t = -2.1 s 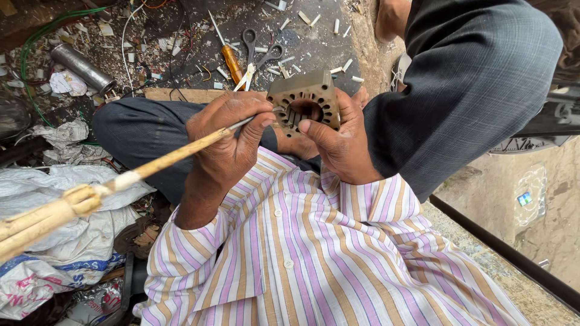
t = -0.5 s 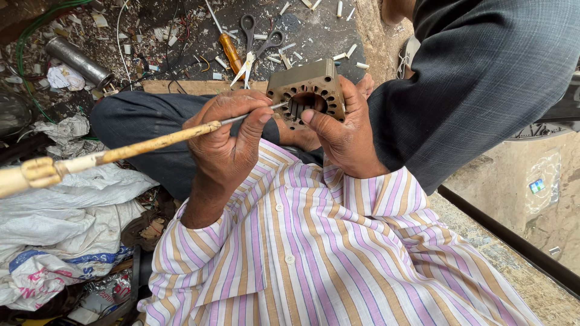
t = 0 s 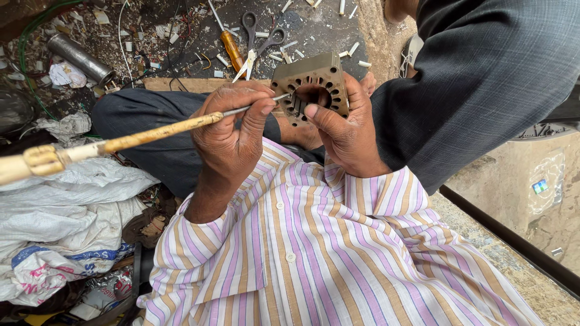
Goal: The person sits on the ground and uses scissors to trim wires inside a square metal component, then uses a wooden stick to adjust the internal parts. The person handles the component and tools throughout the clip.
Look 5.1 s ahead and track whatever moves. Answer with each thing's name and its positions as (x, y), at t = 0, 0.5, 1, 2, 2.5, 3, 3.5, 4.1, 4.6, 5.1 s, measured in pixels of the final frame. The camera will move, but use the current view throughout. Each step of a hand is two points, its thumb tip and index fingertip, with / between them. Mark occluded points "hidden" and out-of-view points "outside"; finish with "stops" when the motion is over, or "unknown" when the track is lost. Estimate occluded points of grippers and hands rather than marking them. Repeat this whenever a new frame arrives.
square metal stator core: (310, 91) (311, 87) (308, 87) (310, 82) (328, 76) (326, 105) (316, 120) (321, 134) (320, 136) (236, 174)
wooden stick tool with metal tip: (131, 140) (244, 173) (131, 118) (108, 122) (170, 35) (205, 77) (189, 47) stops
left hand: (271, 102)/(263, 95) (295, 92)/(282, 94) (266, 96)/(261, 91) (193, 75)/(209, 77) (181, 106)/(182, 130) (171, 126)/(136, 117) (175, 128)/(154, 121) (176, 138)/(162, 134) (178, 137)/(163, 134) (265, 224)/(204, 144)
right hand: (310, 109)/(316, 76) (309, 107)/(313, 79) (310, 105)/(310, 79) (310, 100)/(314, 74) (326, 94)/(332, 60) (327, 117)/(332, 85) (315, 134)/(319, 103) (324, 144)/(329, 114) (321, 145)/(329, 119) (238, 180)/(224, 157)

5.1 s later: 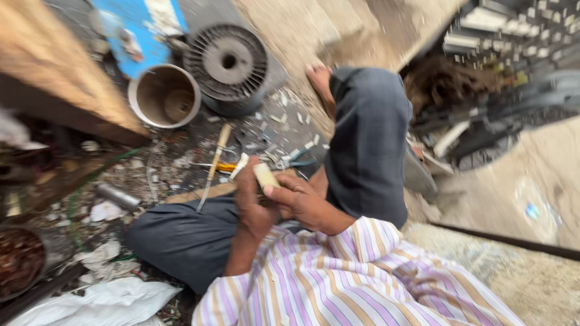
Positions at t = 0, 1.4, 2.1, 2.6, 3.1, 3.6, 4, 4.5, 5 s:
square metal stator core: (266, 179) (315, 157) (324, 138) (316, 137) (314, 140) (316, 138) (316, 138) (307, 145) (308, 148)
gray-handled scissors: (252, 152) (252, 152) (259, 136) (245, 148) (293, 167) (295, 165) (297, 164) (313, 162) (297, 153)
left hand: (287, 194)/(249, 154) (296, 146)/(293, 130) (253, 141)/(249, 142) (282, 148)/(279, 141) (317, 156)/(312, 146) (316, 153)/(309, 148) (318, 152)/(312, 149) (318, 150)/(315, 149) (310, 159)/(306, 158)
right hand: (268, 189)/(256, 183) (336, 139)/(306, 141) (352, 130)/(320, 126) (342, 134)/(322, 128) (341, 139)/(338, 126) (339, 140)/(338, 128) (340, 142)/(341, 131) (328, 152)/(320, 145) (330, 146)/(314, 145)

